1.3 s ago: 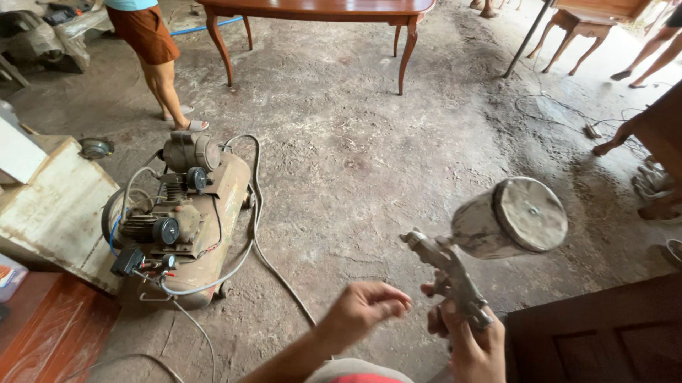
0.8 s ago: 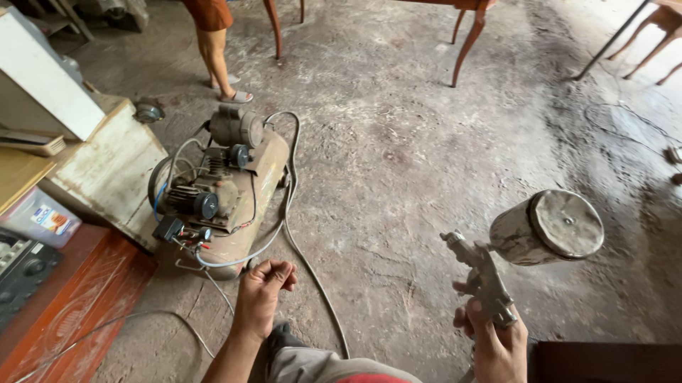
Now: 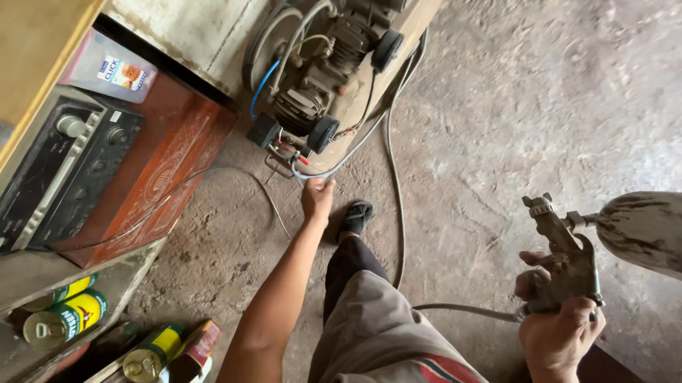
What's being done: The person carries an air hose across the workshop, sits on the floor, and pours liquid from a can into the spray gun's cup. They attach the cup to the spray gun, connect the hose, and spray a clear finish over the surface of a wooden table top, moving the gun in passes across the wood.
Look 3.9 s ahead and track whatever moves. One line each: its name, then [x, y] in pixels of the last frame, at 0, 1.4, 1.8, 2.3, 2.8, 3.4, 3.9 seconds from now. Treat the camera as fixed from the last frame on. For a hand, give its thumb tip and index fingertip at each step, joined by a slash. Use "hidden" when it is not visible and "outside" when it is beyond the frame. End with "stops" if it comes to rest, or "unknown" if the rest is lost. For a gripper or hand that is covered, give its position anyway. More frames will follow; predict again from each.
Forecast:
metal spray gun with cup: [581, 245] outside outside outside outside outside outside
left hand: [333, 181]/[325, 177] [559, 250]/[557, 237] outside outside outside outside outside
right hand: [599, 309]/[570, 235] outside outside outside outside outside outside

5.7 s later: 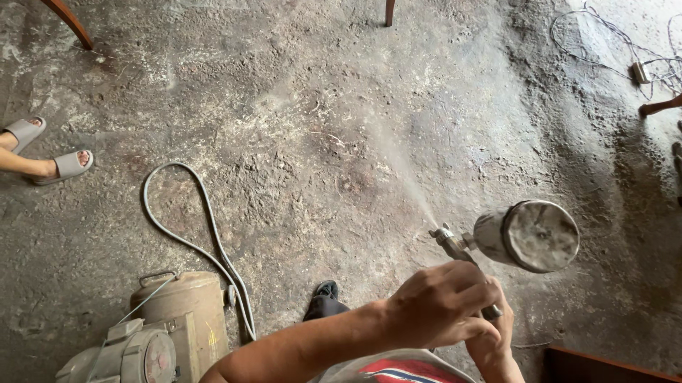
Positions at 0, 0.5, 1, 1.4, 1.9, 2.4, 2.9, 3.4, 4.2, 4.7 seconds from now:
metal spray gun with cup: [485, 243] [475, 236] [449, 222] [452, 212] [444, 187] [491, 138] [561, 51] outside [505, 5] [476, 1]
grey air hose: [213, 229] [213, 229] [213, 229] [213, 229] [213, 229] [213, 229] [507, 169] [429, 182] [429, 87] [403, 105]
left hand: [490, 332]/[489, 299] [443, 287]/[435, 269] [458, 283]/[457, 272] [429, 270]/[425, 247] [453, 264]/[453, 248] [527, 189]/[543, 168] [522, 181]/[494, 155] [394, 216]/[390, 209] [539, 45]/[544, 27] [511, 11]/[502, 10]
right hand: [491, 297]/[476, 289] [465, 277]/[456, 264] [444, 277]/[442, 275] [442, 261]/[439, 246] [436, 254]/[435, 245] [488, 195]/[476, 188] [585, 90]/[538, 93] [673, 6]/[602, 3] [490, 57]/[500, 52] [461, 66]/[468, 67]

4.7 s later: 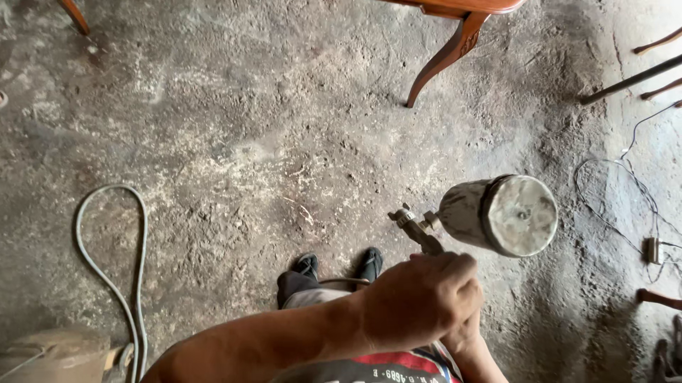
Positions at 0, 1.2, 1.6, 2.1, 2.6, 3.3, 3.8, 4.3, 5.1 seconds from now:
metal spray gun with cup: [453, 221] [508, 130] [512, 137] [516, 174] [563, 187] [560, 86] outside outside outside
grey air hose: [341, 281] [420, 251] [353, 252] [361, 235] [437, 194] [479, 115] [479, 59] [482, 19] outside
left hand: [467, 302]/[456, 296] [408, 263]/[405, 260] [303, 258]/[299, 254] [295, 236]/[285, 240] [389, 182]/[380, 177] [441, 109]/[433, 105] [433, 64]/[425, 66] [427, 32]/[420, 31] [255, 18]/[249, 26]
right hand: [419, 269]/[433, 263] [518, 177]/[495, 122] [515, 177]/[494, 135] [516, 218]/[488, 187] [556, 213]/[533, 204] [562, 107]/[539, 117] [576, 7]/[554, 23] outside outside

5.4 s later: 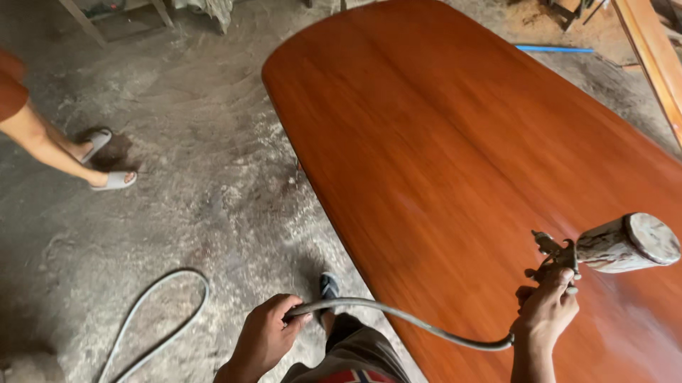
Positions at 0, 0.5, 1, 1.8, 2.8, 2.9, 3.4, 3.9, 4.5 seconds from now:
metal spray gun with cup: [578, 253] [436, 96] [380, 34] outside [548, 44] [572, 58] [679, 123] outside outside
grey air hose: [389, 310] [310, 170] [283, 122] [338, 26] [432, 49] [450, 65] [531, 117] [641, 205] outside
left hand: [305, 317]/[299, 306] [238, 188]/[234, 186] [213, 126]/[211, 124] [284, 36]/[282, 30] [393, 67]/[392, 59] [407, 81]/[406, 73] [482, 131]/[476, 124] [587, 212]/[577, 203] [678, 299]/[666, 286]
right hand: [574, 269]/[542, 272] [433, 107]/[420, 118] [376, 42]/[369, 59] outside/[434, 9] [546, 41]/[529, 60] [569, 53]/[550, 73] [675, 122]/[647, 142] outside outside

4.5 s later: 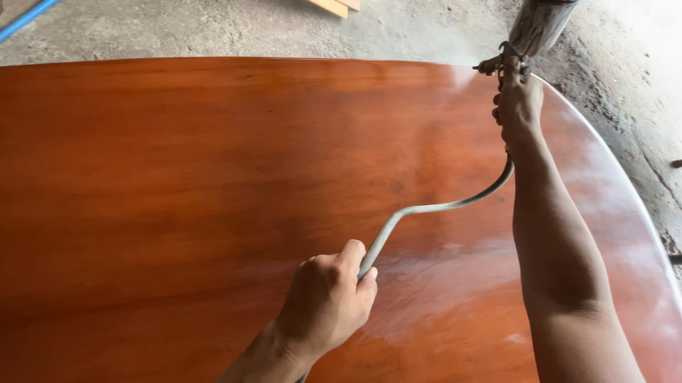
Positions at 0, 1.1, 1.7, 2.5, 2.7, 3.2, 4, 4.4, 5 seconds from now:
metal spray gun with cup: [517, 55] [479, 78] [112, 95] outside outside outside [409, 102] [508, 96] [580, 94]
grey air hose: [407, 211] [344, 246] outside outside outside outside [323, 275] [424, 241] [465, 219]
left hand: [372, 270]/[354, 277] [309, 308]/[299, 302] outside outside outside outside [297, 366]/[292, 348] [389, 319]/[384, 311] [413, 282]/[409, 276]
right hand: [514, 56]/[502, 81] [477, 76]/[468, 106] [97, 86]/[124, 123] outside outside outside [404, 109]/[401, 134] [504, 102]/[495, 126] [568, 94]/[566, 116]

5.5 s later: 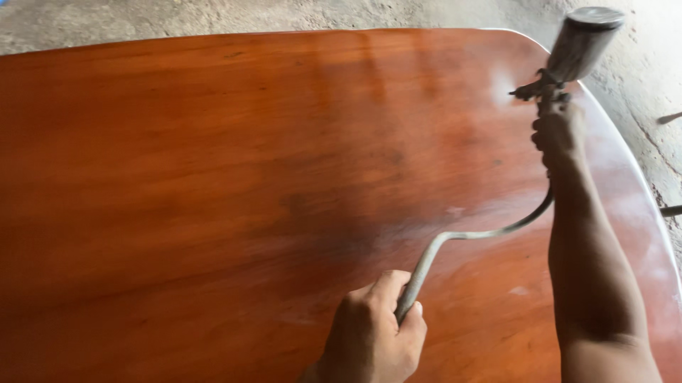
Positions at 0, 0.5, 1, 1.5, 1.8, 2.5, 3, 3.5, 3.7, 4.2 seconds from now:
metal spray gun with cup: [554, 79] [289, 121] outside outside outside [125, 160] [382, 133] [585, 110] [623, 105] [650, 109]
grey air hose: [448, 236] outside outside outside outside outside outside [529, 292] [568, 279] [529, 306]
left hand: [414, 305]/[408, 292] outside outside outside outside outside outside outside/[490, 363] [531, 369]/[521, 350] outside/[462, 359]
right hand: [546, 82]/[535, 112] [283, 127]/[293, 159] outside outside outside [116, 166]/[139, 196] [375, 144]/[374, 170] [576, 116]/[562, 139] [616, 110]/[597, 135] [637, 106]/[621, 127]

